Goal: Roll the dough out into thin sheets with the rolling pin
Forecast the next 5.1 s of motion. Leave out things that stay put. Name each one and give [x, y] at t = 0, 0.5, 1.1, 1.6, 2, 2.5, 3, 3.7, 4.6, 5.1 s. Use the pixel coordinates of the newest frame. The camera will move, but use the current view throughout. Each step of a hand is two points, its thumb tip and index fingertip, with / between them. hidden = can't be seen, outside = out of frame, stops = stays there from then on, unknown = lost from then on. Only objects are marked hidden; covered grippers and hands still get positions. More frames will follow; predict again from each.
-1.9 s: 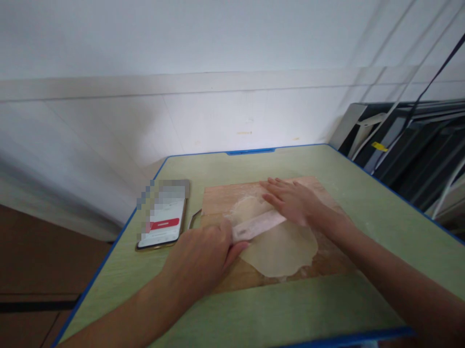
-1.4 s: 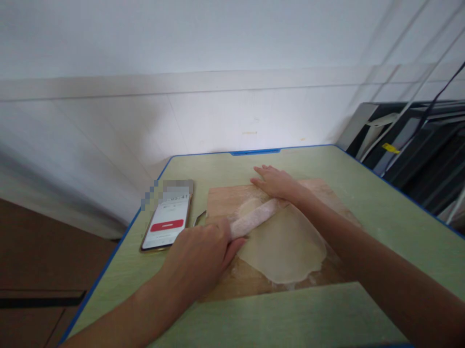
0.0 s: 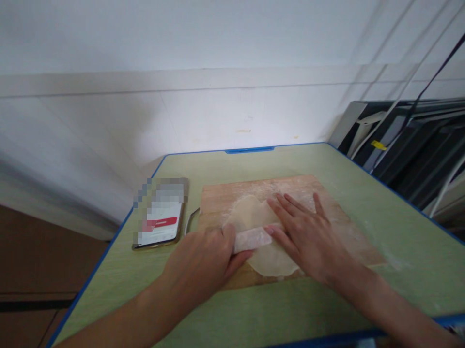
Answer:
floured wooden rolling pin: [264, 236] [256, 218] [254, 218] [261, 238] [263, 240] [256, 220] [249, 214] [255, 225] [255, 226] [248, 215]
left hand: [246, 250]/[227, 249] [237, 233]/[221, 237] [234, 236]/[220, 237] [245, 253]/[227, 253] [246, 253]/[229, 252] [235, 235]/[220, 238] [227, 232]/[216, 235] [233, 239]/[221, 241] [234, 238]/[222, 241] [227, 229]/[215, 239]
right hand: [266, 229]/[266, 202] [234, 193]/[235, 181] [234, 189]/[236, 178] [254, 218]/[245, 201] [257, 222]/[247, 204] [237, 194]/[237, 180] [235, 182]/[232, 168] [247, 198]/[243, 183] [249, 201]/[244, 185] [236, 186]/[237, 169]

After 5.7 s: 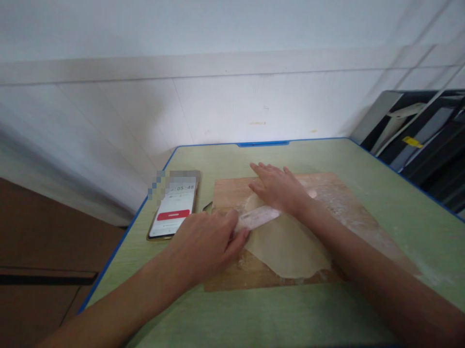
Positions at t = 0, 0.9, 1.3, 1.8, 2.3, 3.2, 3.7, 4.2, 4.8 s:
floured wooden rolling pin: [266, 213] [273, 225] [266, 215] [259, 205] [264, 213] [268, 220] [258, 206] [249, 200] [268, 223]
left hand: [245, 228]/[231, 233] [247, 236]/[235, 231] [246, 227]/[230, 229] [237, 220]/[226, 226] [245, 228]/[231, 231] [251, 233]/[234, 233] [241, 223]/[225, 225] [235, 221]/[220, 221] [253, 240]/[236, 236]
right hand: [253, 184]/[252, 165] [267, 208]/[258, 190] [253, 193]/[249, 177] [244, 178]/[245, 164] [252, 187]/[250, 171] [262, 197]/[256, 185] [244, 173]/[248, 174] [235, 164]/[237, 166] [269, 199]/[262, 193]

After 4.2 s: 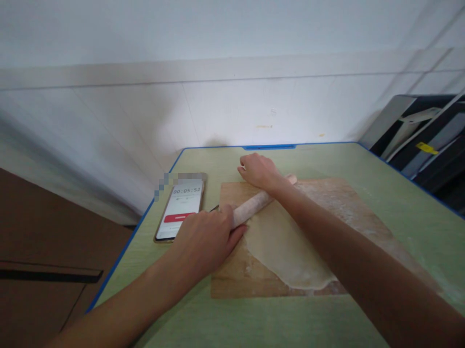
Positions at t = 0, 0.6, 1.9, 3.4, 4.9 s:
floured wooden rolling pin: [255, 204] [276, 228] [286, 239] [284, 242] [287, 239]
thin sheet of dough: [285, 244] [285, 244] [285, 244] [285, 244] [294, 223]
left hand: [242, 225]/[227, 224] [261, 246]/[243, 241] [261, 249]/[245, 238] [265, 260]/[246, 250] [257, 249]/[244, 239]
right hand: [241, 167]/[243, 169] [277, 204]/[269, 198] [322, 229]/[303, 205] [280, 190]/[287, 204] [289, 199]/[283, 195]

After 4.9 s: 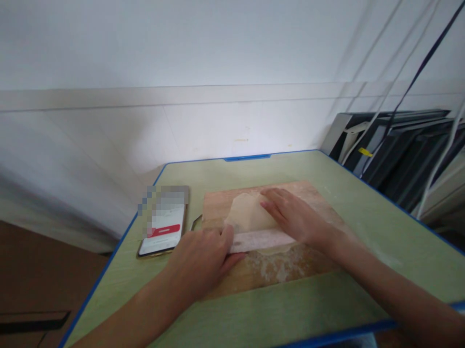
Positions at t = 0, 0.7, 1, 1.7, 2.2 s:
floured wooden rolling pin: [264, 239] [265, 256] [261, 233] [250, 221] [260, 231]
left hand: [238, 252]/[227, 245] [249, 267]/[233, 256] [239, 250]/[226, 246] [230, 244]/[220, 243] [236, 249]/[224, 248]
right hand: [263, 203]/[259, 200] [280, 251]/[270, 227] [265, 200]/[262, 197] [247, 181]/[251, 185] [263, 203]/[260, 194]

